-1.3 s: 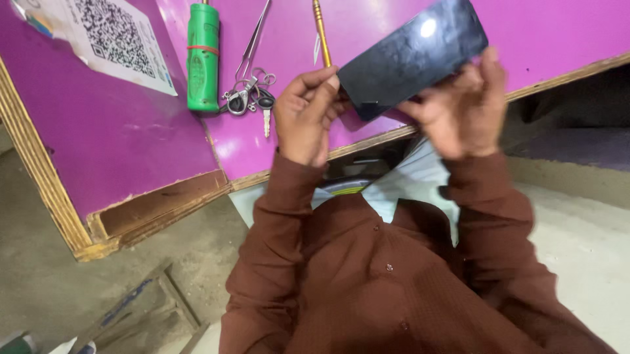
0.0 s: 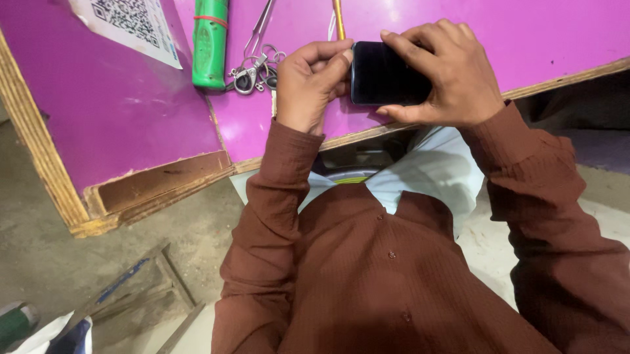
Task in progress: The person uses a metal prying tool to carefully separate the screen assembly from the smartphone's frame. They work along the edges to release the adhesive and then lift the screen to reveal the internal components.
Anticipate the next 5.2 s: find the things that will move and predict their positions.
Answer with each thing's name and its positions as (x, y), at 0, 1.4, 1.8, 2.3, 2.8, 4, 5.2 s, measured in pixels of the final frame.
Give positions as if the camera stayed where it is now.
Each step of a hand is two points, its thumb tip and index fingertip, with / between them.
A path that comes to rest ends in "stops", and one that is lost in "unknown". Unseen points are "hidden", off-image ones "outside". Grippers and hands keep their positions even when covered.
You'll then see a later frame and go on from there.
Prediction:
black smartphone: (413, 74) (407, 61) (402, 61) (396, 65) (393, 63) (406, 64) (410, 52)
left hand: (347, 54)/(351, 43) (342, 76)/(347, 63) (338, 64)/(345, 53) (336, 62)/(342, 50) (338, 56)/(342, 45) (371, 8)/(374, 0) (325, 2)/(323, 11)
right hand: (383, 113)/(388, 38) (375, 97)/(388, 21) (366, 93)/(397, 17) (362, 90)/(401, 23) (357, 86)/(407, 19) outside (404, 4)/outside

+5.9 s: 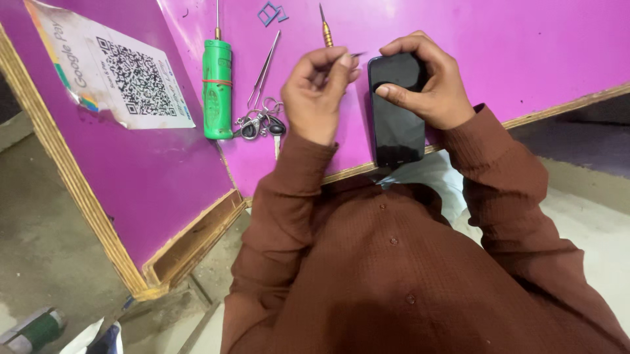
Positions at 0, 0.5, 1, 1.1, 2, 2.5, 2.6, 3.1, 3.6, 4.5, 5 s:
thin metal prying blade: (352, 56) (361, 65) (361, 65) (360, 65) (362, 69) (362, 73) (361, 72) (360, 76) (359, 71) stops
left hand: (345, 59)/(344, 49) (345, 63)/(350, 63) (346, 63)/(349, 63) (345, 64)/(348, 63) (346, 70)/(348, 71) (344, 75)/(346, 78) (346, 77)/(346, 80) (347, 78)/(347, 83) (345, 68)/(345, 67) stops

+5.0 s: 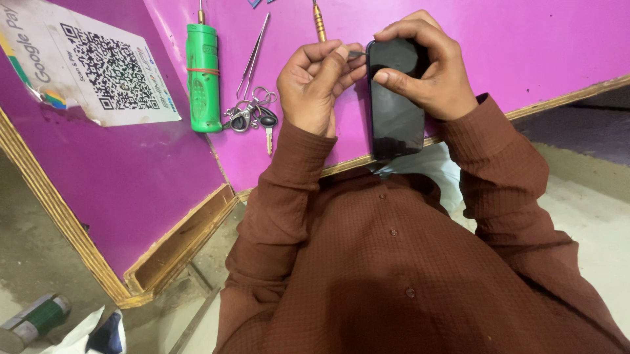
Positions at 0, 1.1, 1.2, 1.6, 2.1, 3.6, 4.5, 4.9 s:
right hand: (374, 82)/(384, 45) (376, 66)/(378, 41) (377, 64)/(379, 43) (377, 65)/(380, 46) (377, 65)/(375, 46) (376, 49)/(377, 35) stops

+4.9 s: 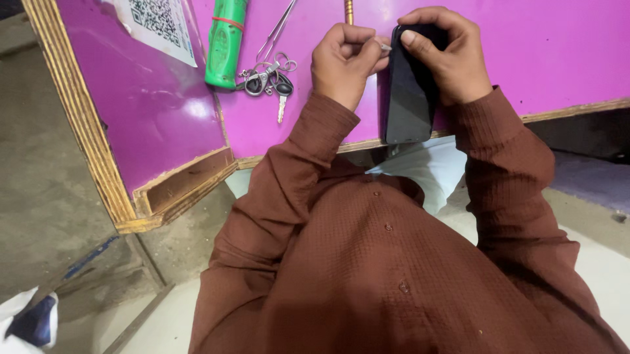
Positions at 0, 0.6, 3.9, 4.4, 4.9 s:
thin metal prying blade: (383, 46) (388, 73) (381, 106) (383, 103) (380, 96)
left hand: (377, 39)/(372, 34) (380, 76)/(382, 69) (386, 109)/(382, 104) (389, 109)/(371, 87) (390, 103)/(385, 103)

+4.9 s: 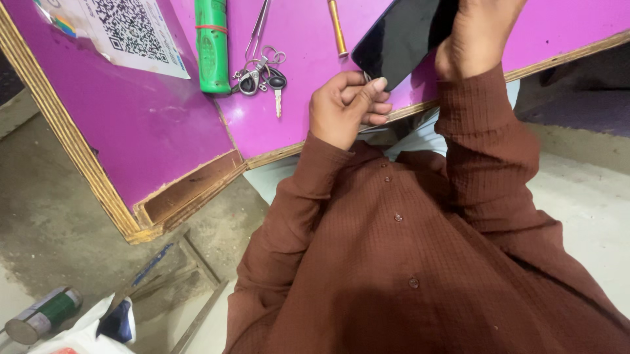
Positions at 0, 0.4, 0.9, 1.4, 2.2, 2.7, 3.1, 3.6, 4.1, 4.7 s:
black smartphone: hidden (415, 38) (415, 61) (409, 65) (403, 64) (404, 64) (407, 65) (405, 59) stops
thin metal prying blade: (367, 79) (359, 78) (352, 82) (343, 75) (341, 74) (342, 81) (345, 87) (342, 86) (344, 82) (304, 86)
left hand: (378, 84)/(375, 85) (373, 81)/(368, 88) (361, 89)/(352, 98) (352, 86)/(343, 92) (350, 88)/(342, 90) (348, 93)/(333, 89) (351, 99)/(335, 96) (351, 95)/(335, 95) (353, 90)/(339, 93) (316, 88)/(292, 81)

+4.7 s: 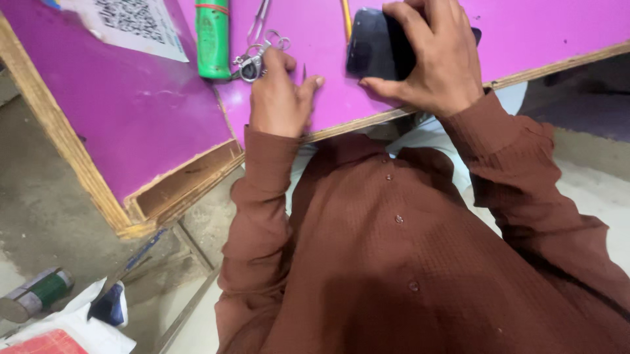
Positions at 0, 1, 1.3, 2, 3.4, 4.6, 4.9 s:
thin metal prying blade: (304, 74) hidden hidden hidden hidden (310, 34) (310, 34)
left hand: (316, 76)/(291, 68) (365, 36)/(353, 16) (365, 37)/(348, 17) (364, 44)/(347, 21) (356, 56)/(337, 70) (350, 80)/(336, 72) (353, 83)/(336, 54)
right hand: (373, 82)/(394, 15) (372, 83)/(389, 17) (371, 85)/(389, 18) (369, 94)/(385, 21) stops

